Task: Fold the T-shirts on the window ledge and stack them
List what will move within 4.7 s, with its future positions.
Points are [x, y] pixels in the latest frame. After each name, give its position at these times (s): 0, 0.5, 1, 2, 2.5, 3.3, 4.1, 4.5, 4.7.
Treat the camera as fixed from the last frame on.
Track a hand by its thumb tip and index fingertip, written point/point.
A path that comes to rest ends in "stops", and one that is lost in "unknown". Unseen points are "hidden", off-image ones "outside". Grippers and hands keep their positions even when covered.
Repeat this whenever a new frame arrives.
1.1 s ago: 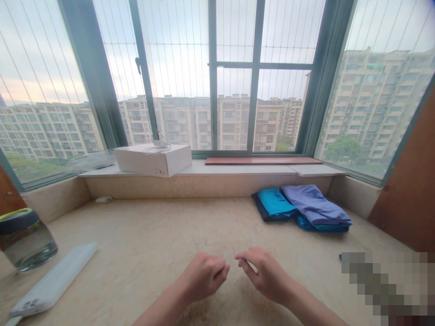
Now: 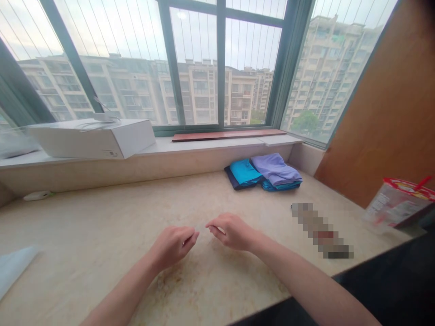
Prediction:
blue T-shirt with white logo: [244, 171] [244, 171] [244, 171] [244, 171] [244, 171] [231, 187] [210, 244] [206, 254] [207, 244]
left hand: [196, 233]/[187, 248] [197, 233]/[186, 247] [197, 234]/[186, 247] [196, 235]/[186, 250] [196, 236]/[186, 250] [192, 228]/[187, 240] [200, 240]/[203, 215] [190, 228]/[198, 226] [180, 233]/[193, 220]
right hand: [210, 230]/[206, 230] [209, 230]/[206, 230] [210, 230]/[206, 230] [240, 190]/[241, 180] [239, 186]/[236, 174] [220, 209]/[210, 201] [209, 227]/[204, 214] [226, 202]/[223, 196] [209, 232]/[204, 209]

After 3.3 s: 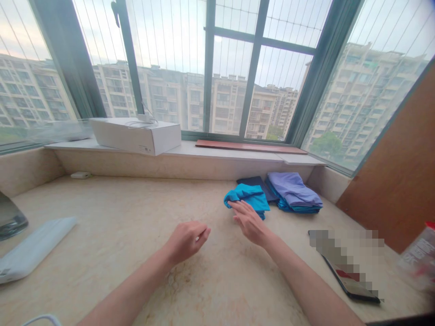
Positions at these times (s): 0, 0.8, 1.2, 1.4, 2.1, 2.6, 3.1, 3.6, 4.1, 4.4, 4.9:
blue T-shirt with white logo: [249, 197] [225, 249] [222, 258] [225, 247] [222, 249] [210, 262] [223, 240] [212, 245] [138, 179] [130, 185] [130, 185]
navy printed T-shirt: [256, 184] [256, 184] [256, 184] [256, 184] [256, 184] [256, 184] [256, 184] [256, 184] [256, 184] [256, 184] [243, 210]
left hand: [207, 230]/[201, 241] [213, 244]/[218, 220] [209, 229]/[215, 230] [201, 231]/[213, 222] [201, 218]/[206, 213] [207, 223]/[208, 216] [186, 206]/[182, 190] [212, 242]/[222, 220] [177, 182]/[171, 174] [199, 208]/[202, 207] [220, 229]/[221, 210]
right hand: [235, 218]/[226, 208] [225, 233]/[220, 219] [243, 212]/[240, 205] [224, 237]/[222, 214] unknown

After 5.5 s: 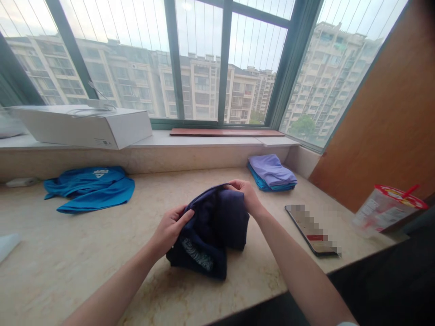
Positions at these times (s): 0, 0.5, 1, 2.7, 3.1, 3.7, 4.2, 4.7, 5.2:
navy printed T-shirt: [211, 231] [206, 226] [203, 201] [190, 205] [207, 208] [197, 211] [191, 210] [194, 225] [156, 210]
right hand: [225, 186]/[224, 189] [199, 225]/[198, 201] [240, 183]/[235, 181] [240, 193]/[236, 196] [228, 202]/[231, 202] [198, 233]/[196, 226] [222, 207]/[211, 198] [213, 233]/[194, 218] [215, 211]/[204, 204]

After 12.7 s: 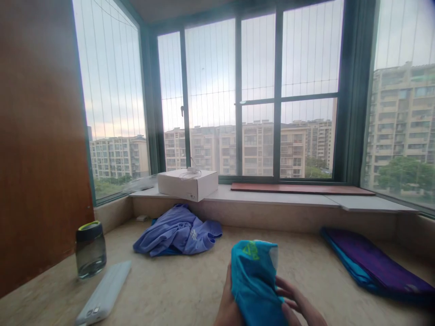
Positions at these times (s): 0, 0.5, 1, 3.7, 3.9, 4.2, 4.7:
turquoise T-shirt with green print: [257, 281] [278, 290] [291, 299] [295, 325] outside [271, 323] [279, 294]
left hand: [253, 288]/[246, 255] [256, 291]/[255, 263] [238, 266]/[244, 264] [267, 313]/[266, 274] outside/[276, 285] [256, 287]/[255, 269] [249, 291]/[259, 268]

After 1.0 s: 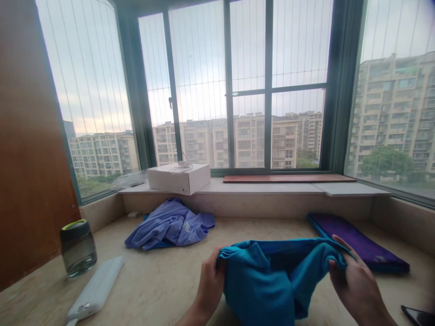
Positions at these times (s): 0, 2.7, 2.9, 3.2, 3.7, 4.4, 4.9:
turquoise T-shirt with green print: [275, 276] [277, 298] [268, 322] [257, 298] [264, 273] [208, 238] [185, 224]
left hand: [227, 252]/[233, 250] [252, 290]/[254, 257] [262, 302]/[262, 265] [243, 269]/[243, 253] [236, 273]/[247, 252] unknown
right hand: [328, 248]/[326, 239] [291, 278]/[270, 265] [270, 290]/[260, 273] [279, 270]/[266, 253] [283, 273]/[273, 268] [281, 275]/[272, 277] [301, 250]/[294, 244]

